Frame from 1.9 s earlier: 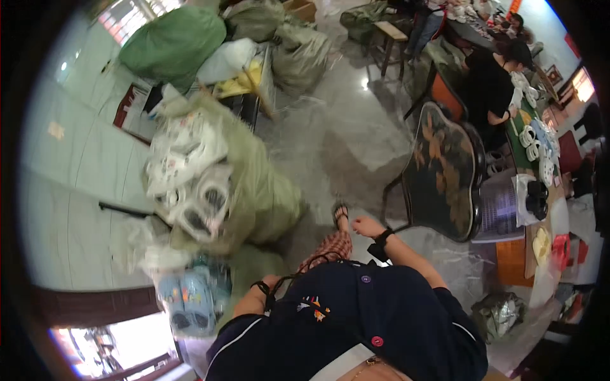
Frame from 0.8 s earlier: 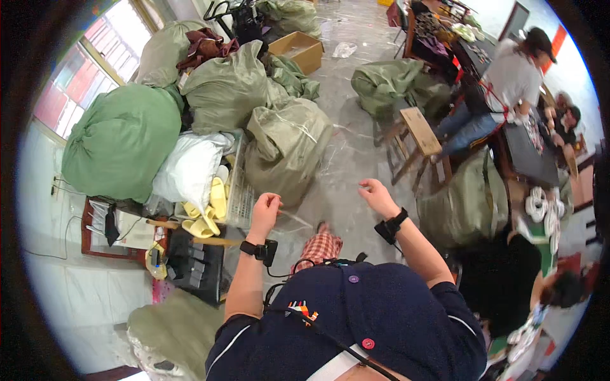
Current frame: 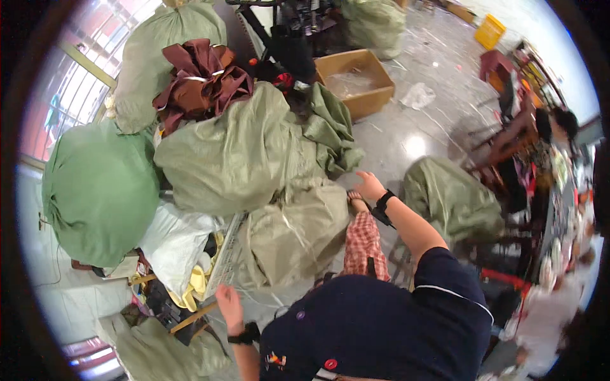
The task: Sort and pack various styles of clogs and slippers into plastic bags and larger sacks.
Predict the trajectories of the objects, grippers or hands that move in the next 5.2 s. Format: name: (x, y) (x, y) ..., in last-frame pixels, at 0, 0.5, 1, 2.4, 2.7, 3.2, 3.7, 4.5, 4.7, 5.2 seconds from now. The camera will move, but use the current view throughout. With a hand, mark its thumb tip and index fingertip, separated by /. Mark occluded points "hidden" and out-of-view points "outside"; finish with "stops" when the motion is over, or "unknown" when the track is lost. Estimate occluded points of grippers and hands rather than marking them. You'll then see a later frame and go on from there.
empty green woven sack: (331, 129) (328, 118) (339, 128) outside outside outside outside outside outside outside
left hand: (232, 290)/(223, 284) (314, 362)/(313, 367) (355, 364)/(353, 363) outside outside unknown
right hand: (356, 187)/(356, 173) (325, 144)/(319, 143) (342, 161)/(341, 159) (127, 359)/(133, 365) outside outside outside outside outside outside

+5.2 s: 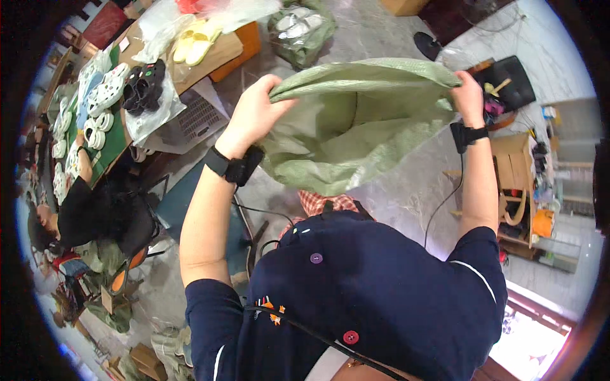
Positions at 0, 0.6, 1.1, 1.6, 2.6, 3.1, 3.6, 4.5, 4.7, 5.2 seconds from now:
empty green woven sack: (357, 124) (286, 100) (238, 83) (267, 86) (216, 78) (242, 59) stops
bagged pair of yellow slippers: (195, 42) (195, 42) (195, 42) (211, 44) (227, 24) (211, 34) (216, 38) stops
translucent white plastic bag: (157, 33) (157, 33) (157, 33) (157, 33) (157, 33) (157, 33) (157, 33) (156, 42) (104, 81) (146, 113)
left hand: (295, 102)/(286, 92) (234, 74)/(242, 80) (220, 71)/(218, 78) (214, 99)/(222, 98) (204, 43)/(205, 50) (174, 52)/(182, 41) (124, 105)/(121, 94) (134, 112)/(129, 100) (107, 117)/(115, 103) (112, 109)/(120, 102)
right hand: (450, 85)/(453, 75) (327, 51)/(331, 57) (216, 30)/(220, 24) (205, 55)/(219, 53) (241, 34)/(242, 38) (208, 49)/(215, 47) (172, 79)/(176, 69) (171, 39)/(173, 30) (143, 80)/(135, 82) (185, 125)/(185, 125)

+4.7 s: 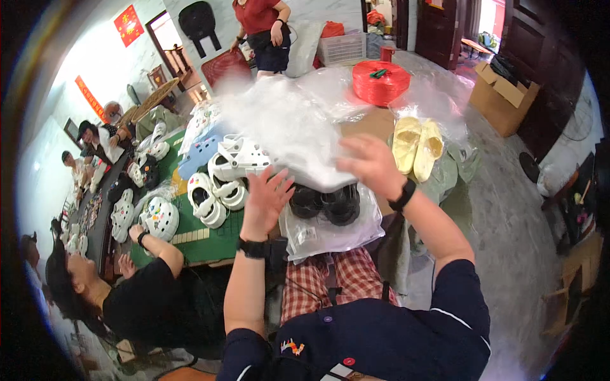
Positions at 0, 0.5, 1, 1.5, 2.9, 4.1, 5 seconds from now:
translucent white plastic bag: (286, 129) (331, 213) (358, 244) (345, 238) (326, 230) (301, 213) (273, 227)
pair of white clogs with charms: (240, 157) (240, 157) (240, 157) (240, 157) (267, 129) (262, 138) (262, 138)
pair of black clogs with charms: (325, 202) (325, 202) (325, 202) (325, 202) (325, 202) (325, 202) (329, 158)
left hand: (258, 187)/(270, 172) (261, 177)/(276, 173) (346, 243)/(355, 230) (302, 273)/(302, 255) (256, 125)/(251, 124) (285, 153)/(270, 134) (258, 198)/(261, 187)
right hand: (352, 165)/(343, 162) (388, 251)/(389, 250) (374, 238)/(371, 205) (382, 214)/(388, 207) (379, 219)/(383, 216) (304, 134)/(308, 133) (339, 149)/(344, 150)

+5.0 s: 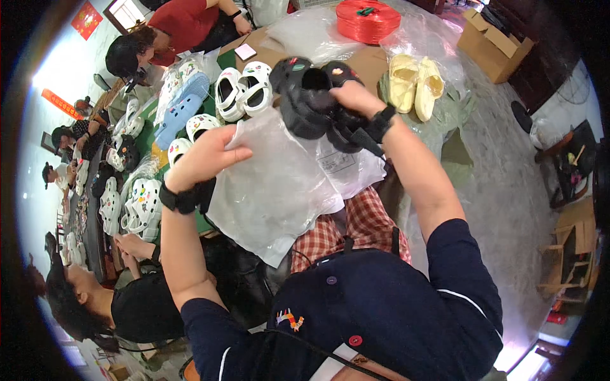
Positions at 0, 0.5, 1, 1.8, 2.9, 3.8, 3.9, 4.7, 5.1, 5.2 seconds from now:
translucent white plastic bag: (269, 186) (327, 146) (303, 154) (296, 135) (314, 124) (323, 125) (321, 125) (319, 119) (312, 118) (314, 117)
pair of black clogs with charms: (322, 100) (405, 67) (356, 135) (363, 124) (355, 218) (376, 213) (379, 214) (364, 196) (361, 175) (361, 177)
left hand: (247, 155)/(250, 141) (307, 69)/(299, 63) (296, 77)/(286, 60) (317, 196)/(311, 171) (304, 168)/(302, 164) (325, 155)/(320, 146) (326, 160)/(320, 151) (317, 141)/(314, 140) (297, 164)/(293, 151) (294, 166)/(288, 160)
right hand: (330, 92)/(335, 93) (432, 81)/(422, 77) (382, 146)/(391, 141) (391, 134)/(388, 119) (388, 217)/(378, 202) (402, 216)/(398, 204) (405, 217)/(401, 205) (385, 191)/(381, 182) (386, 174)/(380, 166) (387, 177)/(379, 168)

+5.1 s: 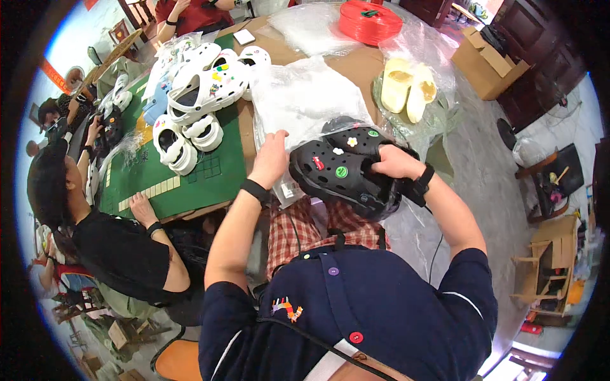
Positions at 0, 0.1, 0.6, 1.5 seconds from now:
left hand: (286, 149)/(284, 135) (282, 151)/(277, 144) (286, 149)/(299, 144) (272, 151)/(274, 147)
right hand: (374, 168)/(369, 161) (375, 171)/(368, 162) (368, 172)/(358, 164) (365, 161)/(358, 155)

